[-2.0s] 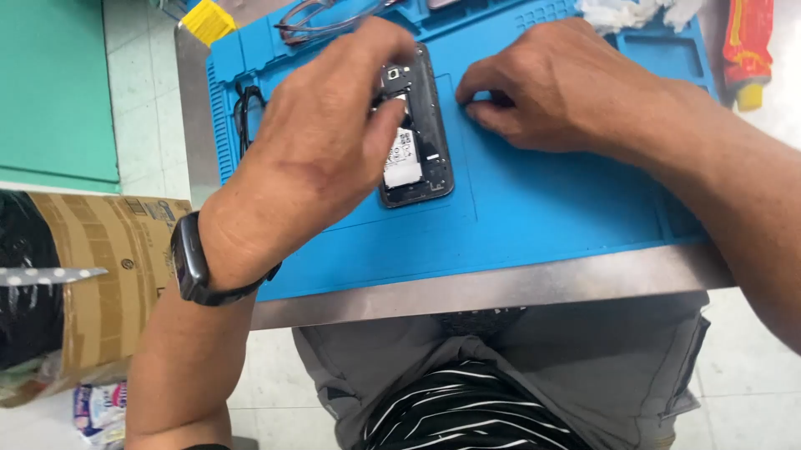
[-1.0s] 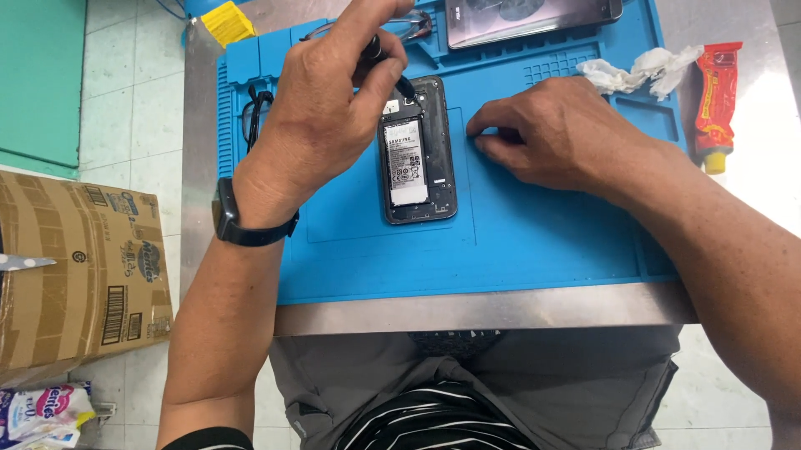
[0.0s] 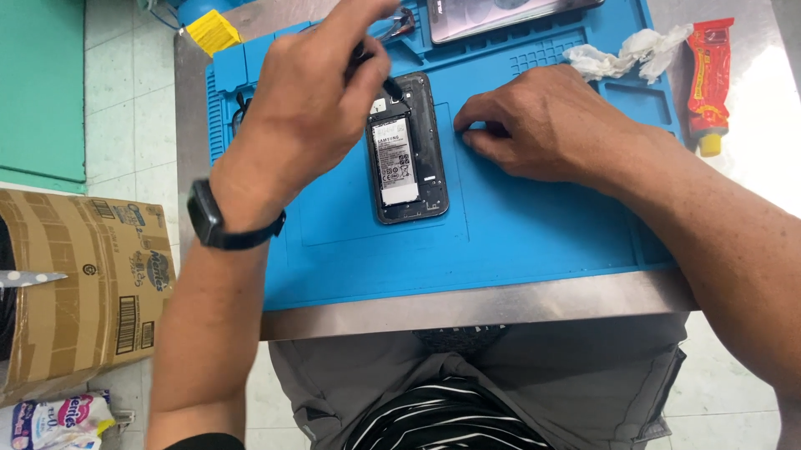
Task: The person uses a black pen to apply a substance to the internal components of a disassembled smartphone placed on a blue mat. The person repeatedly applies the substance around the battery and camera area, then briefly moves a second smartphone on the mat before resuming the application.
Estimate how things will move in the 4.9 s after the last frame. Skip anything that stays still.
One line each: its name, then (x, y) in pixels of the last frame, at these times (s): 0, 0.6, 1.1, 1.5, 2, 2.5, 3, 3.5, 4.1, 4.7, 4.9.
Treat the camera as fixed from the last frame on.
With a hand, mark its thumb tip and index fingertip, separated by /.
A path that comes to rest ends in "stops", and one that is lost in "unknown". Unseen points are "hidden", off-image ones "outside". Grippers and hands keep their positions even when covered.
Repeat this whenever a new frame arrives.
black precision screwdriver: (378, 70) (384, 63) (388, 67) (389, 66) (386, 71) (399, 70) (391, 69) (396, 65) (386, 62) (392, 69) (394, 66)
left hand: (378, 60)/(397, 4) (412, 28)/(372, 44) (384, 66)/(407, 26) (408, 48)/(391, 31) (399, 29)/(362, 35) (377, 53)/(407, 32) (404, 31)/(369, 42) (411, 39)/(410, 16) (415, 73)/(401, 39) (420, 37)/(382, 38) (398, 52)/(415, 28)

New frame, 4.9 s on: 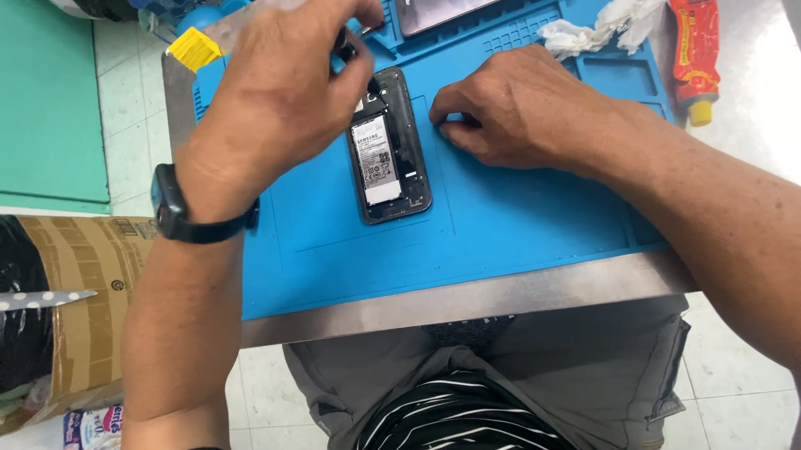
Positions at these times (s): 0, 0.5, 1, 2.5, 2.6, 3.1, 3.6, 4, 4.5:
left hand: (361, 50)/(374, 23) (340, 51)/(366, 10) (373, 36)/(330, 41) (377, 60)/(393, 26) (390, 38)/(341, 53) (369, 36)/(317, 50) (362, 19)/(329, 37) (353, 37)/(347, 27) (355, 65)/(378, 35)

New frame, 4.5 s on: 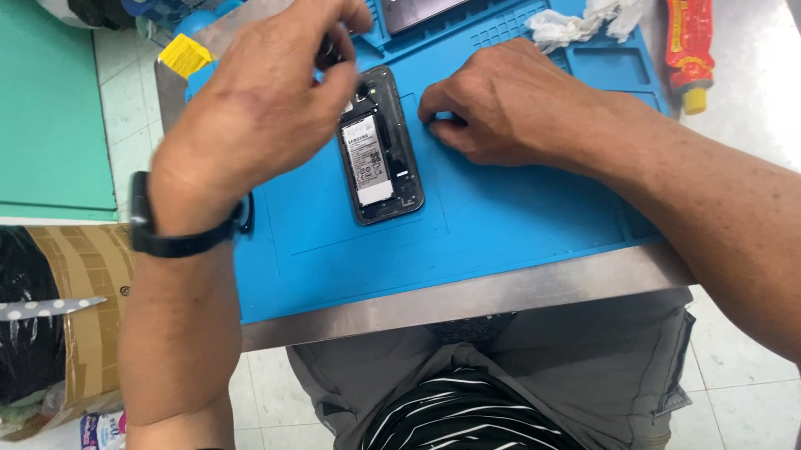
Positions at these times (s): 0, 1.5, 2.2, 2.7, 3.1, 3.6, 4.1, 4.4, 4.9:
black precision screwdriver: (343, 69) (355, 66) (336, 74) (328, 64) (337, 71) (324, 68) (342, 63) (317, 63) (263, 64)
left hand: (339, 63)/(360, 31) (388, 31)/(355, 36) (355, 38)/(303, 65) (346, 13)/(290, 53) (351, 46)/(320, 58) (328, 23)/(302, 51) (345, 16)/(325, 32) (322, 35)/(343, 5) (272, 56)/(260, 28)

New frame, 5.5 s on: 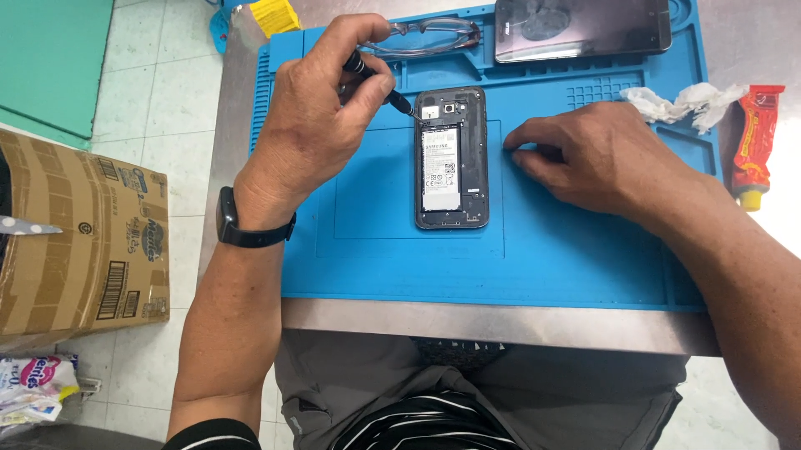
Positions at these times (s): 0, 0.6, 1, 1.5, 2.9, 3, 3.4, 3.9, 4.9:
black precision screwdriver: (379, 85) (390, 90) (405, 68) (402, 80) (410, 84) (401, 81) (405, 83) (404, 84) (401, 88)
left hand: (381, 78)/(391, 38) (391, 85)/(408, 46) (425, 71)/(403, 48) (416, 70)/(402, 66) (422, 71)/(419, 56) (421, 49)/(402, 54) (414, 55)/(411, 41) (405, 60)/(423, 42) (419, 81)/(378, 75)

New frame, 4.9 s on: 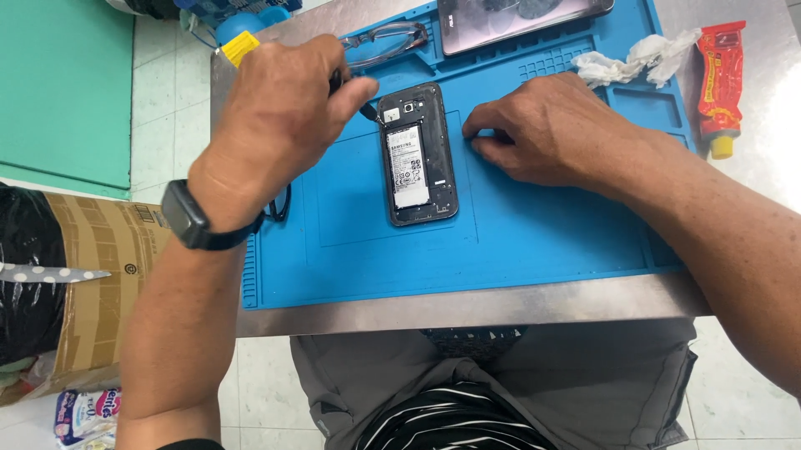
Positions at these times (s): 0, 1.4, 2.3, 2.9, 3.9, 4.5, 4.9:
left hand: (370, 86)/(330, 88) (347, 64)/(337, 79) (364, 76)/(358, 56) (352, 89)/(382, 85) (371, 71)/(335, 64) (357, 83)/(343, 76) (355, 88)/(359, 74)

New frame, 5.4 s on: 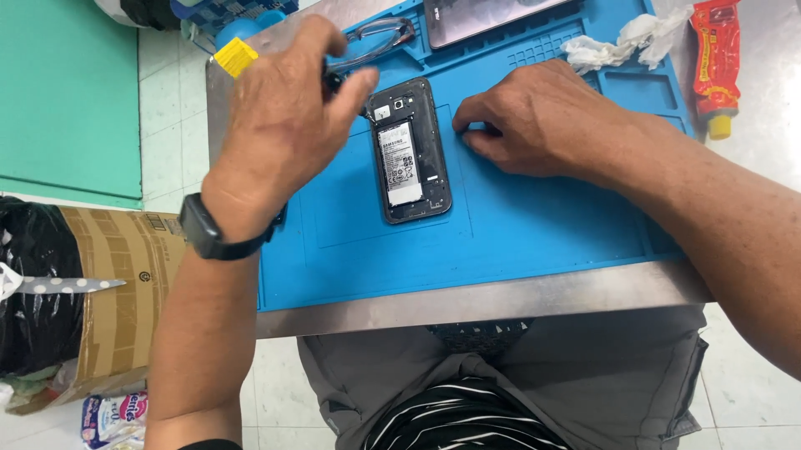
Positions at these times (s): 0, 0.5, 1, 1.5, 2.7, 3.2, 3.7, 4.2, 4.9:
black precision screwdriver: (344, 91) (343, 87) (346, 93) (339, 91) (349, 64) (352, 62) (354, 64) (358, 54) (354, 57)
left hand: (358, 72)/(337, 60) (351, 55)/(335, 54) (344, 83)/(356, 42) (330, 89)/(352, 41) (346, 60)/(355, 7) (351, 54)/(360, 7) (370, 45)/(348, 53) (375, 39)/outside (360, 27)/(351, 37)

